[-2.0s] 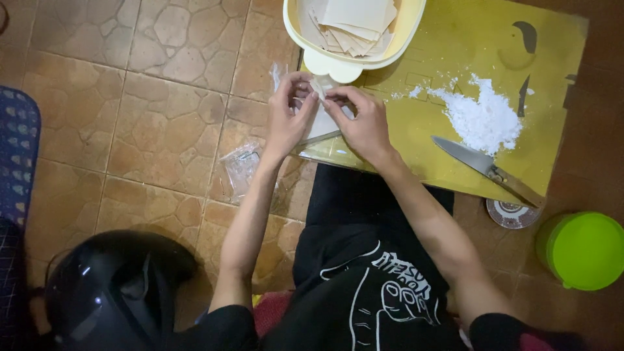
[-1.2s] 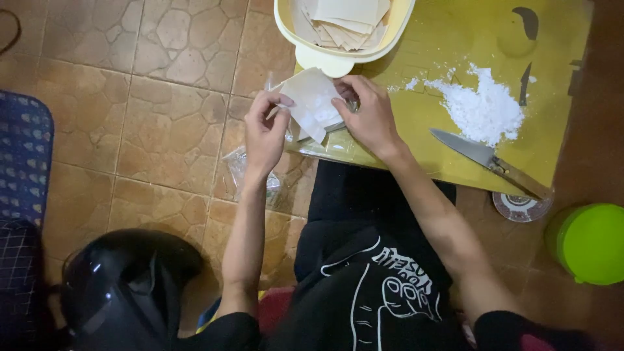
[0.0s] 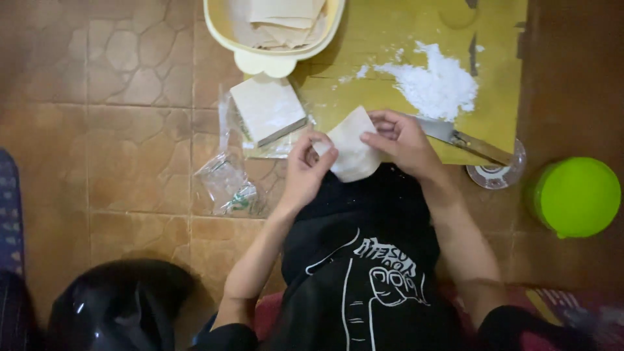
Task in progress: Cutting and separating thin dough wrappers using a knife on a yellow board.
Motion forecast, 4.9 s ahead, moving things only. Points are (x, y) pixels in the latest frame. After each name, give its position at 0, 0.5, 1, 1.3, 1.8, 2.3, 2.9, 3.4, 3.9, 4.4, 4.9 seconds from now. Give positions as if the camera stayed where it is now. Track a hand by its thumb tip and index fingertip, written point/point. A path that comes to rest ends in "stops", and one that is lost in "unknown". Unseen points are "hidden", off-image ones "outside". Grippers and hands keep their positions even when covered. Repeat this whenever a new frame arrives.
thin square dough wrapper: (351, 145) (367, 129) (366, 120) (374, 125) stops
kitchen knife with wooden handle: (455, 137) (455, 137) (452, 135) (430, 141) (393, 151) (396, 149) (402, 141) (407, 139) (384, 158) (399, 143) (396, 141)
left hand: (335, 148)/(329, 144) (351, 161)/(351, 151) (367, 162)/(364, 135) (383, 176)/(383, 150) (368, 172)/(370, 148) (366, 171)/(370, 148) (365, 170)/(370, 147) (365, 171)/(370, 149) (363, 168)/(368, 144) stops
right hand: (361, 137)/(360, 116) (381, 92)/(373, 72) (460, 150)/(462, 131) (432, 159)/(441, 147) (398, 168)/(392, 151) (401, 165)/(395, 147) (406, 159)/(401, 141) (412, 158)/(408, 141) (395, 174)/(388, 156) (399, 164)/(394, 146) (396, 161)/(391, 144)

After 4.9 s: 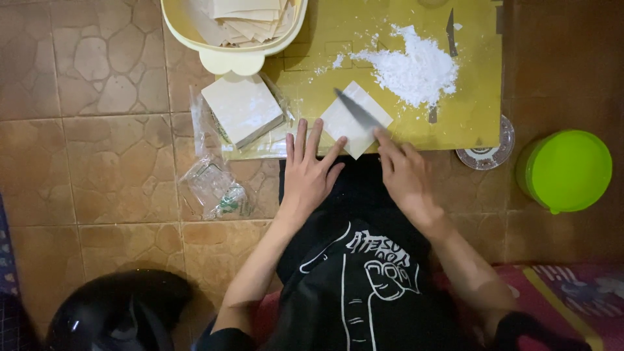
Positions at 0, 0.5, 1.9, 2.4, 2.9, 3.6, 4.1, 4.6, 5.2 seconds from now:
kitchen knife with wooden handle: (378, 132) (389, 127) (376, 143) (391, 134) (390, 131) (391, 132) (405, 137) (395, 135) (394, 133)
left hand: (344, 163)/(345, 139) (344, 164)/(345, 139) (344, 161)/(344, 134) (344, 159)/(343, 133) (344, 159)/(344, 133) (346, 160)/(343, 134) (343, 131)/(344, 116) (370, 169)/(370, 140) (370, 168)/(369, 142)
right hand: (378, 153)/(372, 136) (387, 150)/(381, 132) (382, 161)/(373, 143) (392, 160)/(386, 139) (389, 151)/(384, 131) (394, 151)/(388, 132) (411, 158)/(402, 137) (398, 157)/(390, 139) (399, 156)/(395, 136)

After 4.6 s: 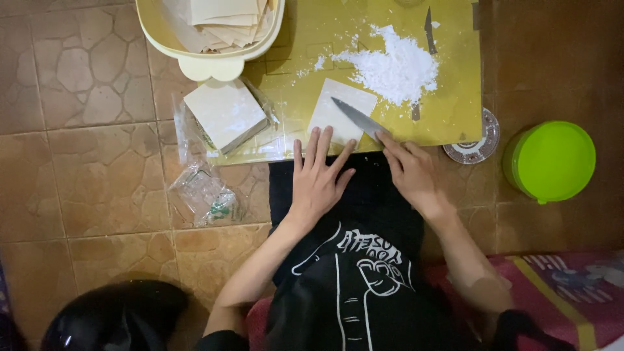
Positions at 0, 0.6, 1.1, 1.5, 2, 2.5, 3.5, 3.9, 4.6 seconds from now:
kitchen knife with wooden handle: (380, 134) (379, 132) (388, 126) (367, 141) (373, 126) (369, 128) stops
left hand: (356, 168)/(355, 140) (356, 168)/(353, 142) (355, 168)/(353, 142) (341, 162)/(334, 144) stops
right hand: (384, 155)/(375, 138) (384, 154)/(380, 135) (392, 148)/(387, 126) (376, 159)/(367, 142) (374, 152)/(365, 137) (368, 154)/(362, 135) (361, 151)/(356, 133) (363, 149)/(358, 129) (369, 147)/(366, 130)

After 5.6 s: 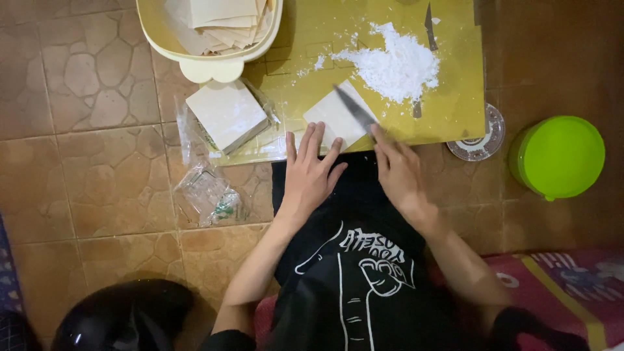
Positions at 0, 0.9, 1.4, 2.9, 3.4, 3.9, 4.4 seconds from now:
kitchen knife with wooden handle: (372, 129) (369, 133) (369, 132) (386, 114) (373, 135) (368, 137) (367, 134)
right hand: (376, 148)/(371, 129) (374, 152)/(369, 132) (370, 151)/(366, 131) (391, 137)/(384, 114) (379, 158)/(372, 137) (373, 155)/(367, 134) (370, 153)/(365, 134)

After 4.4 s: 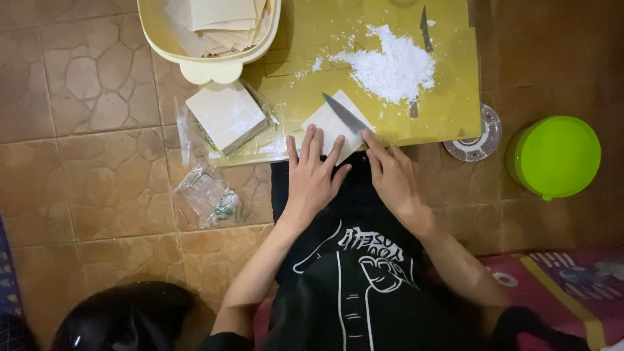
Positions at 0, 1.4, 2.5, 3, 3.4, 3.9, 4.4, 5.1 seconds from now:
thin square dough wrapper: (338, 128) (344, 122) (335, 122) (335, 123) (334, 122) (334, 121) (335, 122) (322, 131)
kitchen knife with wooden handle: (365, 134) (372, 136) (360, 148) (366, 138) (348, 160) (375, 128) (395, 115) (416, 116)
left hand: (352, 164)/(343, 137) (348, 165)/(335, 138) (347, 169)/(339, 149) (344, 169)/(340, 150) (339, 171)/(338, 154) (340, 171)/(340, 150) (338, 169)/(340, 151) (311, 128)/(313, 123)
right hand: (367, 153)/(362, 134) (377, 156)/(372, 134) (368, 167)/(360, 148) (372, 159)/(366, 140) (353, 173)/(345, 159) (374, 152)/(369, 133) (400, 141)/(395, 119) (412, 126)/(421, 110)

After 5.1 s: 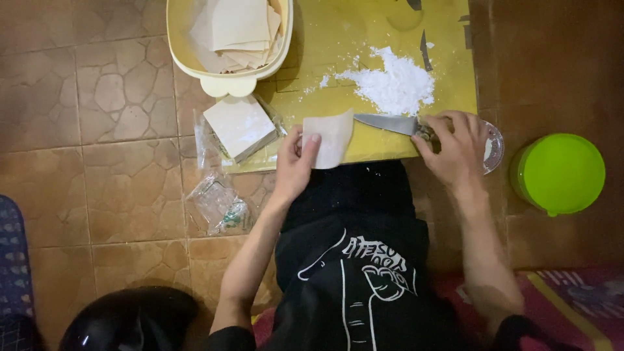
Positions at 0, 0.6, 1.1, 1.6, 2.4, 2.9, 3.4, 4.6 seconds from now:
thin square dough wrapper: (327, 139) (316, 135) (316, 137) (335, 137) (339, 132) stops
kitchen knife with wooden handle: (416, 127) (414, 129) (414, 129) (405, 139) (366, 154) (371, 143) (380, 134) (367, 145)
left hand: (316, 136)/(319, 131) (303, 139)/(297, 121) (308, 151)/(301, 130) (333, 171)/(329, 154) (343, 180)/(339, 158) stops
right hand: (413, 136)/(421, 122) (336, 135)/(340, 122) (417, 135)/(423, 116) (415, 158)/(415, 141) (376, 174)/(367, 157) (377, 162)/(370, 148) (386, 157)/(379, 140) (374, 161)/(367, 149)

